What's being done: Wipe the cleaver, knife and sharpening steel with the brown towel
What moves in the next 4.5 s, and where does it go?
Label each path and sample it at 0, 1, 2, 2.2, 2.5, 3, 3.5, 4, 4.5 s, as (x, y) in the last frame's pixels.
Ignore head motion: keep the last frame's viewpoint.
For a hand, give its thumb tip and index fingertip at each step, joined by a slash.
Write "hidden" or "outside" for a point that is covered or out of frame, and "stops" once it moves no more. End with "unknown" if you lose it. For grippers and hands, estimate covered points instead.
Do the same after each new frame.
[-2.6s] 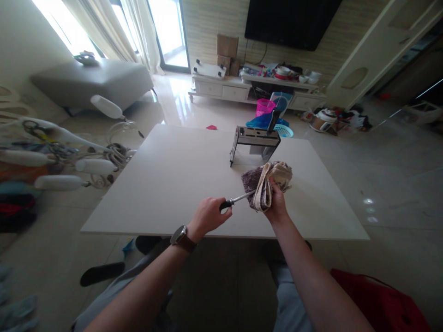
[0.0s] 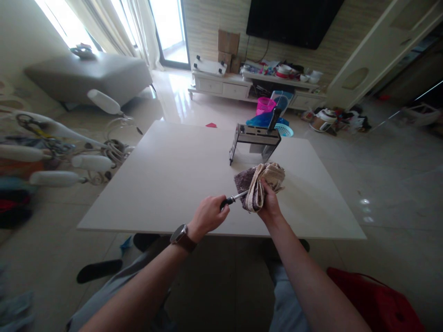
black-handled sharpening steel: (240, 196) (231, 197) (231, 196) (230, 196) (231, 196) (231, 196) (240, 195) (237, 198) (234, 198)
brown and beige towel: (260, 184) (245, 189) (243, 190) (243, 190) (244, 190) (244, 188) (258, 182) (252, 184) (249, 185)
left hand: (227, 205)/(225, 210) (225, 206)/(228, 202) (228, 202)/(228, 200) (228, 202)/(230, 199) (230, 202)/(229, 200) (229, 195)/(227, 201) (231, 197)/(229, 204) (236, 202)/(231, 208) (234, 199)/(230, 206)
right hand: (260, 179)/(256, 178) (239, 191)/(243, 182) (239, 190)/(241, 185) (238, 191)/(241, 186) (238, 192)/(242, 186) (240, 191)/(243, 186) (252, 184)/(256, 181) (247, 187)/(251, 180) (241, 192)/(247, 179)

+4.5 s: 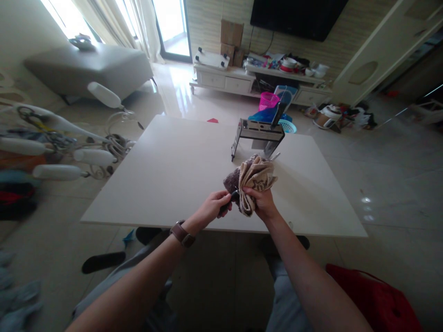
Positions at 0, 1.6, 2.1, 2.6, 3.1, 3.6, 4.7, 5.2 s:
black-handled sharpening steel: (236, 194) (244, 193) (255, 204) (276, 220) (284, 222) (267, 229) (243, 184) (244, 185)
brown and beige towel: (251, 181) (269, 182) (272, 199) (304, 207) (304, 209) (300, 210) (275, 171) (265, 175)
left hand: (235, 195)/(232, 202) (232, 203)/(226, 209) (239, 221)/(233, 221) (259, 241)/(252, 239) (268, 241)/(262, 241) (261, 239)/(253, 236) (235, 185)/(229, 195) (237, 187)/(233, 198)
right hand: (243, 188)/(249, 175) (269, 184)/(269, 181) (289, 198)/(272, 187) (328, 202)/(305, 189) (335, 213)/(304, 199) (305, 205)/(294, 197) (281, 167)/(275, 163) (269, 173)/(265, 170)

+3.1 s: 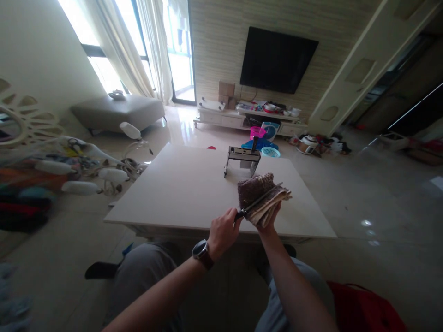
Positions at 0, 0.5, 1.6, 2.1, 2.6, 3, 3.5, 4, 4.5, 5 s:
black-handled sharpening steel: (251, 207) (239, 210) (228, 188) (229, 189) (230, 179) (230, 180) (227, 185) (224, 188) (225, 188) (228, 188)
brown and beige towel: (262, 197) (259, 197) (251, 179) (244, 183) (248, 179) (239, 181) (236, 182) (233, 183) (235, 183) (241, 182)
left hand: (240, 219)/(237, 221) (235, 216)/(231, 217) (222, 188)/(218, 197) (223, 190)/(221, 199) (223, 183)/(223, 192) (223, 184)/(223, 194) (223, 188)/(221, 194) (219, 194)/(220, 188) (219, 194)/(220, 190) (222, 193)/(221, 193)
right hand: (278, 197)/(262, 192) (260, 193)/(256, 190) (254, 176)/(251, 174) (246, 180)/(244, 180) (251, 175)/(247, 172) (241, 180)/(240, 179) (234, 181)/(236, 181) (231, 184)/(232, 182) (231, 185)/(234, 181) (240, 182)/(241, 180)

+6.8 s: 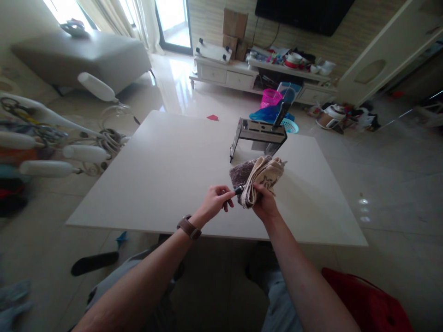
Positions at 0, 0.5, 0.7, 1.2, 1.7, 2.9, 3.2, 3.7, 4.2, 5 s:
black-handled sharpening steel: (240, 190) (241, 189) (245, 187) (246, 187) (239, 186) (239, 180) (239, 178) (242, 186) stops
brown and beige towel: (257, 178) (261, 177) (268, 176) (270, 174) (292, 173) (298, 172) (293, 173) (285, 173) (290, 173) (266, 176)
left hand: (238, 192)/(232, 199) (237, 192)/(231, 199) (236, 193)/(230, 198) (236, 195)/(230, 198) (223, 192)/(223, 192) (223, 188)/(216, 194) (224, 188)/(217, 195) (228, 193)/(223, 199) (228, 194)/(222, 201) (234, 195)/(224, 204)
right hand: (253, 183)/(255, 179) (251, 182)/(256, 178) (257, 179)/(261, 176) (259, 178)/(265, 175) (278, 174)/(286, 170) (296, 173)/(298, 167) (290, 174)/(292, 169) (277, 174)/(283, 169) (281, 173)/(286, 169) (260, 177)/(263, 173)

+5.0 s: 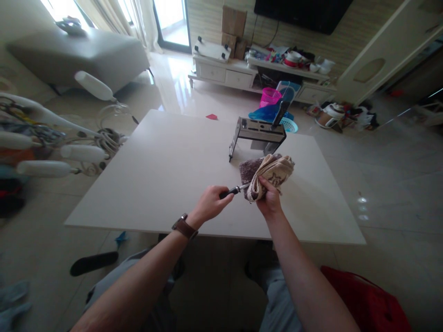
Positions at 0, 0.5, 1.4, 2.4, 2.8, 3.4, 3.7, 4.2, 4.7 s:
brown and beige towel: (266, 174) (277, 173) (255, 176) (259, 175) (283, 171) (264, 174) (256, 178) (269, 173) (289, 172)
left hand: (233, 194)/(224, 203) (230, 188)/(226, 201) (230, 190)/(229, 202) (230, 190)/(230, 203) (230, 192)/(229, 205) (234, 192)/(230, 201) (234, 193)/(229, 200) (235, 192)/(230, 198) (229, 193)/(227, 191)
right hand: (259, 176)/(262, 172) (271, 174)/(276, 169) (248, 181)/(251, 177) (249, 179)/(255, 173) (272, 172)/(279, 169) (256, 177)/(260, 175) (246, 181)/(250, 176) (261, 175)/(265, 171) (280, 173)/(284, 169)

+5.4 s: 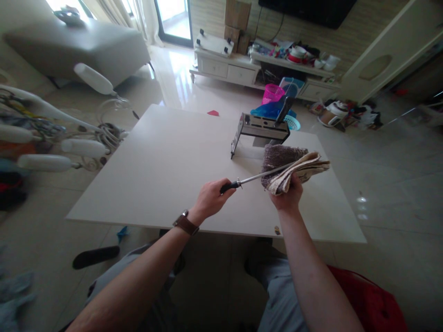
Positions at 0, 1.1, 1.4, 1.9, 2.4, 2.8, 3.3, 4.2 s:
black-handled sharpening steel: (249, 179) (237, 184) (245, 180) (248, 182) (250, 180) (248, 182) (243, 185) (251, 187)
brown and beige towel: (292, 167) (258, 173) (271, 169) (297, 169) (292, 168) (269, 170) (264, 170) (306, 170)
left hand: (234, 189)/(231, 191) (235, 189)/(231, 190) (235, 188)/(231, 188) (234, 190)/(231, 189) (235, 190)/(231, 192) (238, 190)/(232, 199) (239, 189)/(235, 199) (236, 191)/(232, 202)
right hand: (290, 172)/(289, 168) (248, 178)/(253, 173) (260, 172)/(266, 168) (289, 169)/(295, 166) (288, 171)/(289, 168) (262, 180)/(266, 173) (256, 177)/(261, 172) (304, 171)/(306, 166)

